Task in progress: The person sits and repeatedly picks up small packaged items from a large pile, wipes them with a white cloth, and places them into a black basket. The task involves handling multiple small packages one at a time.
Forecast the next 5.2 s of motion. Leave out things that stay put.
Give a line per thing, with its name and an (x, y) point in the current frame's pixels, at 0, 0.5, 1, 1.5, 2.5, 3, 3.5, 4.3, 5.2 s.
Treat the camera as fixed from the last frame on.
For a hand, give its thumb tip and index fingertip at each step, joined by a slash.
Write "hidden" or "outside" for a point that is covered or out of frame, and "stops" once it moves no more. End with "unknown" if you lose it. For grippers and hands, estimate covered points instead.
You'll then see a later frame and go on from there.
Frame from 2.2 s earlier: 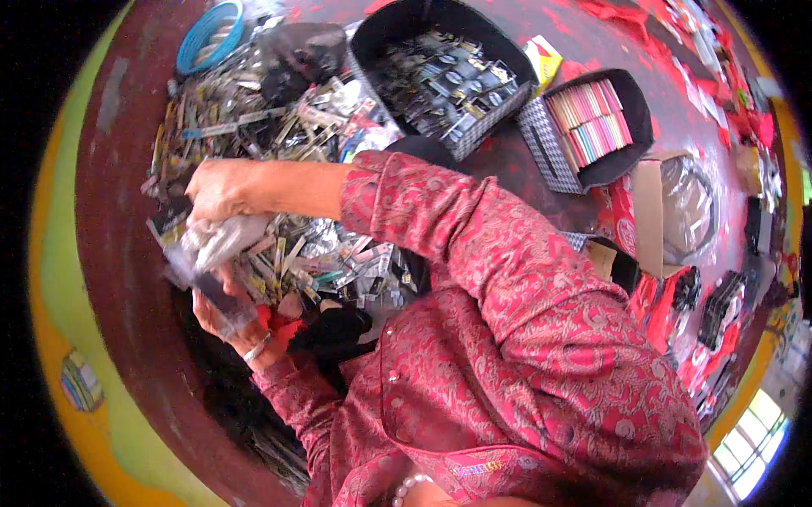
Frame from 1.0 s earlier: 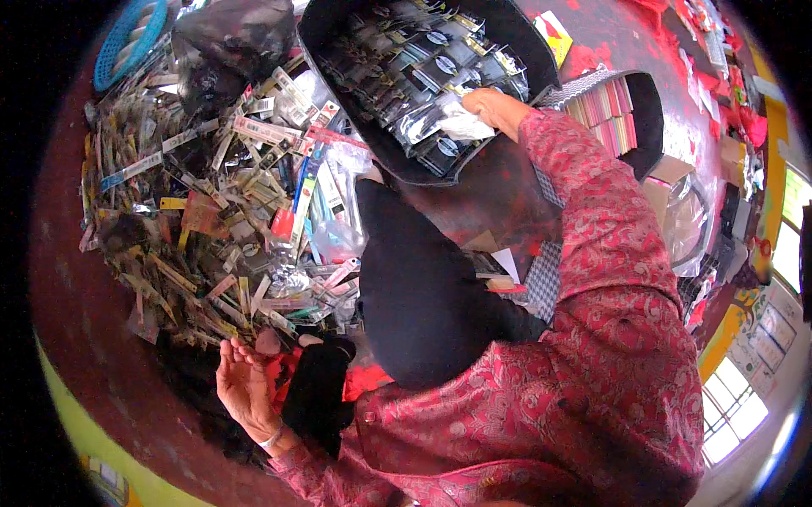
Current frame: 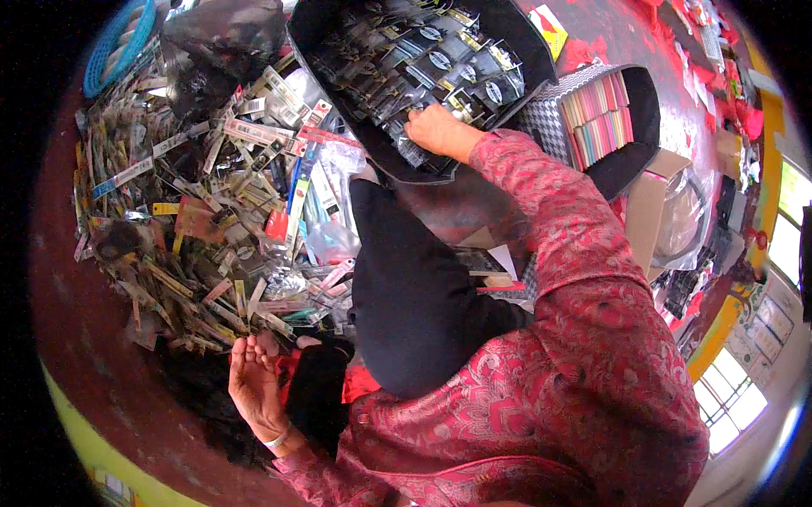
white cloth: hidden hidden hidden hidden (298, 243) hidden hidden (260, 486) (248, 451)
clear pack of black pen refills: hidden hidden hidden (221, 256) (221, 256) (233, 260) (194, 439) outside (213, 476)
left hand: (237, 359)/(240, 337) (239, 358)/(248, 342) (231, 391)/(235, 373) (237, 409)/(242, 393) (251, 391)/(257, 377) (252, 390)/(256, 378) (223, 411)/(221, 377) (247, 466)/(221, 435) (201, 419)/(189, 397)
right hand: (418, 131)/(420, 127) (438, 135)/(437, 132) (264, 177)/(262, 170) (353, 217)/(347, 218) (274, 240)/(274, 236) (247, 232)/(234, 229) (233, 379)/(215, 386) (245, 482)/(232, 483) (234, 448)/(223, 446)

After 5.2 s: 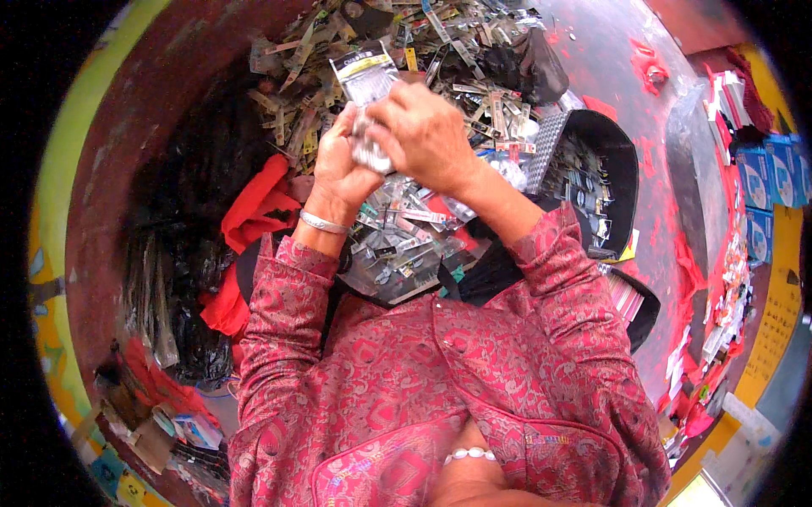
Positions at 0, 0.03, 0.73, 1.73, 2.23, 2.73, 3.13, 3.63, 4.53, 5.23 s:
white cloth: (370, 150) (369, 161) (417, 119) (446, 113) (453, 134) (475, 115) (476, 98) (496, 72) (416, 81) (432, 106)
clear pack of black pen refills: (370, 96) (366, 95) (412, 115) (418, 131) (416, 130) (415, 131) (427, 103) (420, 121) (399, 127) (360, 100)
left hand: (353, 101)/(388, 89) (350, 99)/(386, 87) (419, 155)/(413, 102) (418, 160)/(423, 112) (414, 153)/(419, 113) (417, 146)/(431, 123) (449, 161)/(385, 69) (394, 133)/(436, 100) (367, 107)/(414, 102) (348, 91)/(384, 75)
right hand: (374, 133)/(379, 119) (373, 143)/(377, 130) (432, 90)/(436, 83) (441, 81)/(441, 75) (440, 96)/(436, 85) (469, 76)/(462, 71) (490, 57)/(476, 55) (520, 36)/(504, 31) (419, 67)/(431, 48) (439, 90)/(442, 80)

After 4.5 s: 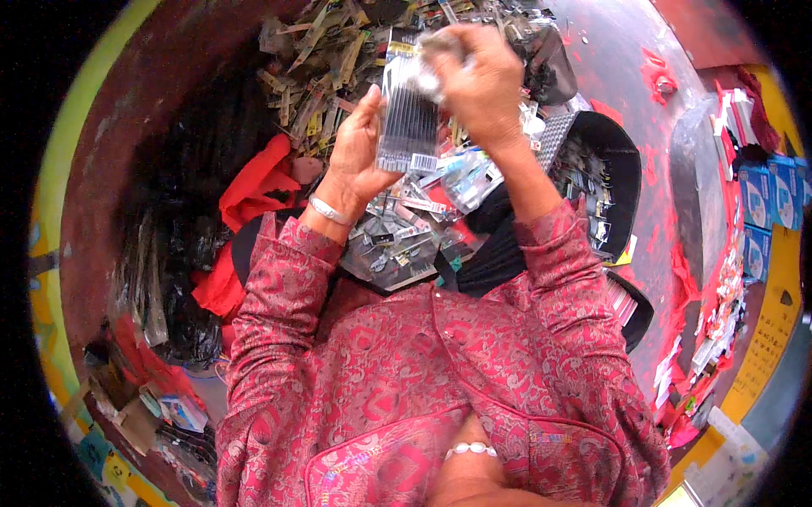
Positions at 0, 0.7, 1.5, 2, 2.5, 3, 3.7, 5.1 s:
white cloth: (429, 66) (443, 90) (455, 150) (463, 172) (437, 121) (410, 140) (568, 217) (544, 216)
clear pack of black pen refills: (410, 106) (375, 79) (402, 87) (406, 130) (411, 165) (377, 113) (564, 192) hidden
left hand: (376, 88)/(424, 87) (359, 71)/(396, 59) (386, 99)/(420, 94) (408, 110)/(438, 85) (432, 159)/(445, 130) (374, 105)/(385, 85) (417, 103)/(426, 101) (411, 114)/(416, 119)
right hand: (433, 52)/(446, 35) (452, 76)/(455, 65) (427, 108)/(428, 107) (430, 134)/(434, 145) (432, 69)/(444, 68) (389, 114)/(396, 111) (580, 196)/(573, 198) (549, 199)/(555, 195)

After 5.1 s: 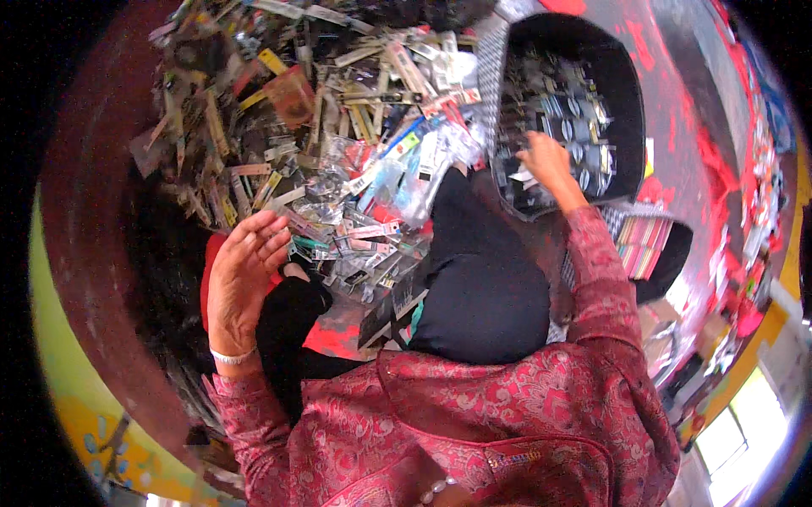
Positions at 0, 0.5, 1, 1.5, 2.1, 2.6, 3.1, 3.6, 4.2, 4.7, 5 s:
white cloth: (524, 175) (262, 224) (260, 267) (270, 265) (275, 262) (278, 265) (271, 278) (274, 277) (278, 279) (282, 276) (285, 275)
clear pack of black pen refills: hidden hidden hidden hidden hidden hidden hidden hidden (361, 147) (356, 138) (349, 136)
left hand: (249, 234)/(269, 212) (214, 223)/(265, 193) (234, 250)/(252, 228) (248, 243)/(268, 228) (256, 244)/(273, 225) (260, 241)/(277, 225) (251, 249)/(268, 233) (255, 249)/(273, 236) (260, 251)/(279, 237) (266, 248)/(283, 235) (268, 246)/(285, 235)
right hand: (522, 150)/(530, 140) (270, 241)/(242, 209) (372, 93)/(383, 79) (381, 72)/(384, 70) (374, 101)/(376, 98) (354, 191)/(355, 183) (372, 104)/(383, 93) (371, 191)/(362, 188) (398, 163)/(395, 161) (355, 140)/(344, 134) (370, 133)/(368, 129)

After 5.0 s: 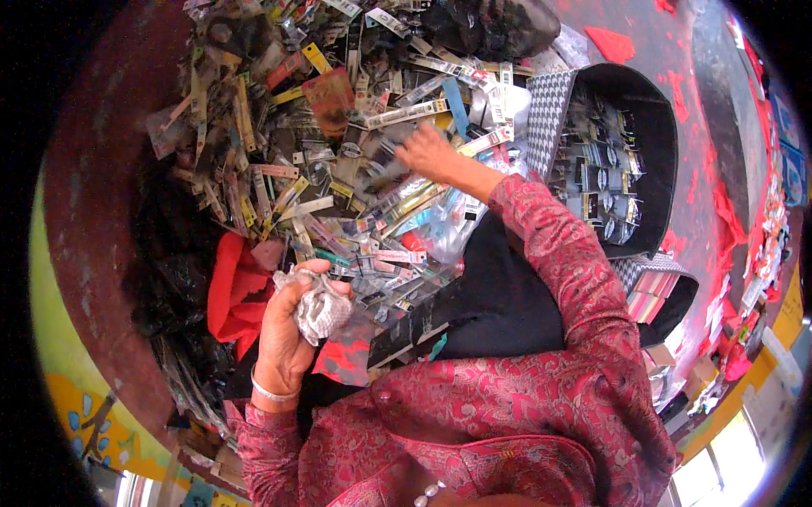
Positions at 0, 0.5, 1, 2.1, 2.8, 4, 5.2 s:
white cloth: (321, 309) (330, 320) hidden (312, 363) (273, 331) (231, 360) (263, 365)
clear pack of black pen refills: (387, 155) (405, 102) (237, 214) (267, 222) hidden (300, 352) hidden
clear pack of black pen refills: hidden hidden hidden (272, 281) (207, 260) (204, 291) (314, 350)
left hand: (304, 278)/(322, 265) (322, 304)/(341, 261) (268, 292)/(299, 269) (280, 330)/(312, 313) (229, 262)/(249, 255) (248, 313)/(263, 297) (310, 372)/(318, 315)
right hand: (410, 155)/(407, 151) (414, 120)/(412, 114) (277, 235)/(271, 227) (299, 266)/(293, 236) (275, 371)/(243, 355) (270, 374)/(243, 364) (293, 360)/(268, 362)

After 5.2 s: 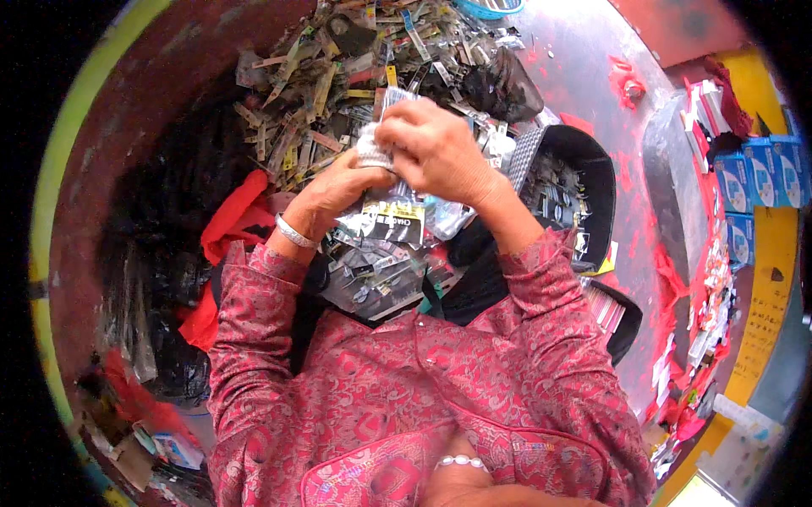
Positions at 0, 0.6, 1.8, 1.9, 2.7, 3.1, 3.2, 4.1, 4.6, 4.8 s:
white cloth: (374, 146) (448, 107) (414, 126) (398, 143) (473, 120) (509, 112) (504, 115) (447, 151) (393, 141) (417, 105)
clear pack of black pen refills: hidden (421, 151) (378, 182) (378, 180) (389, 98) (374, 127) (377, 127) (386, 129) (401, 163) (406, 168)
clear pack of black pen refills: (396, 171) (394, 151) (403, 163) (396, 158) (380, 159) (511, 79) (506, 89) (436, 110) (415, 96) (438, 161)
left hand: (394, 174)/(405, 155) (392, 162)/(404, 137) (367, 120)/(391, 130) (363, 118)/(388, 128) (349, 106)/(375, 111) (373, 138)/(376, 99) (379, 138)/(359, 78) (387, 144)/(388, 126) (400, 174)/(406, 150) (405, 177)/(411, 145)
right hand: (402, 147)/(390, 136) (469, 101)/(466, 90) (411, 115)/(418, 108) (397, 129)/(403, 120) (416, 166)/(383, 150) (525, 84)/(508, 86) (520, 87)/(506, 91) (446, 112)/(439, 126) (404, 127)/(400, 112) (441, 87)/(443, 80)

